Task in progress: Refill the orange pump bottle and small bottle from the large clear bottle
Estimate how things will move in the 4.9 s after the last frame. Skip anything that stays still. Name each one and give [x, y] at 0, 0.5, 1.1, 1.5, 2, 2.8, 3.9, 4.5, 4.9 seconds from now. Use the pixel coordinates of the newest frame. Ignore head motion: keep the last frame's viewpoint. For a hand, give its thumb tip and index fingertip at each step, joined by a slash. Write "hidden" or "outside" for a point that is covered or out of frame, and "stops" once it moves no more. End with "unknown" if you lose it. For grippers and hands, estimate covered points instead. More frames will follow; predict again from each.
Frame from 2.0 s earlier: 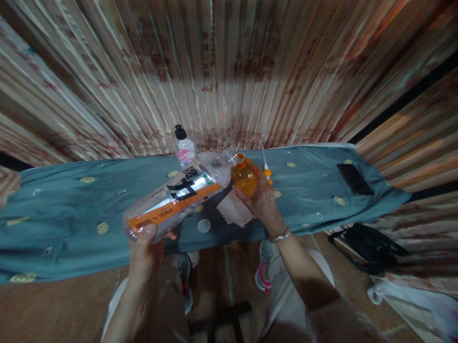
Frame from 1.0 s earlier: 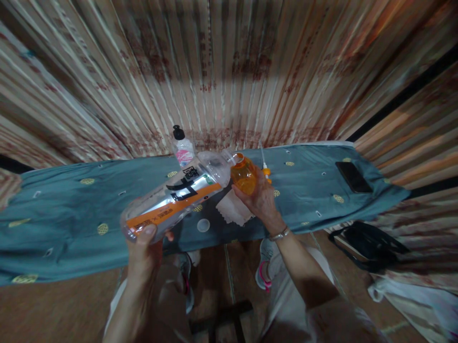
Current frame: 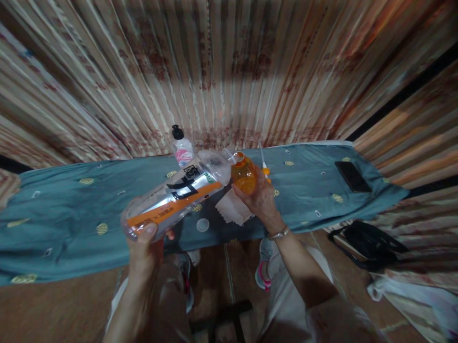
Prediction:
left hand: [159, 219]/[151, 201] [167, 217]/[164, 203] [168, 216]/[165, 203] [167, 216]/[164, 206] [167, 217]/[163, 205] [167, 216]/[167, 205] [167, 216]/[164, 206] stops

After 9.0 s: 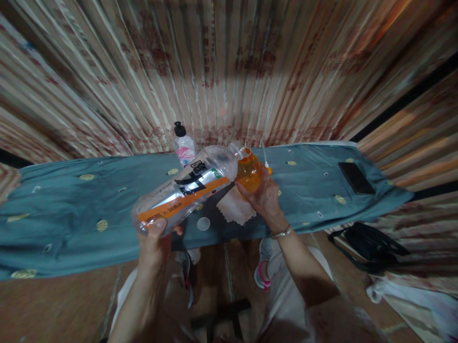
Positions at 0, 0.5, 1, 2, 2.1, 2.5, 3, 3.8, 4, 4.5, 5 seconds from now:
left hand: [169, 214]/[166, 202] [170, 215]/[165, 205] [168, 215]/[166, 203] [168, 215]/[165, 204] [168, 215]/[165, 203] [167, 217]/[164, 206] [163, 221]/[155, 201] [160, 222]/[153, 203] [159, 222]/[151, 202] [163, 223]/[147, 201] [161, 222]/[147, 197]

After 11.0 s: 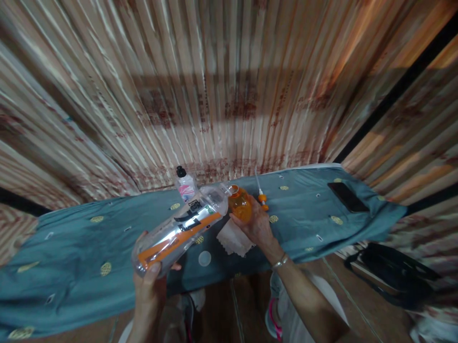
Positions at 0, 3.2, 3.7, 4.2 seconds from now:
orange translucent pump bottle: [240, 205] [250, 210] [247, 208] [242, 206]

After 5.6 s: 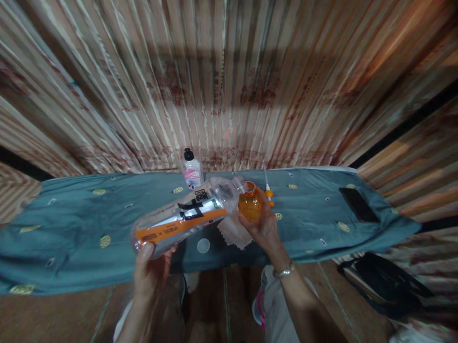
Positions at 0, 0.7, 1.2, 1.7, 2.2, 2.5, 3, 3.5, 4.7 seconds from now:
large clear bottle with orange and silver label: [186, 217] [190, 216] [194, 215] [193, 215] [191, 218] [190, 220] [188, 220] [181, 223] [177, 225]
left hand: [154, 238]/[157, 228] [160, 237]/[161, 218] [164, 236]/[166, 222] [163, 238]/[165, 226] [159, 241]/[165, 228] [160, 243]/[164, 232] [158, 244]/[162, 236] [151, 248]/[155, 235] [149, 247]/[149, 232]

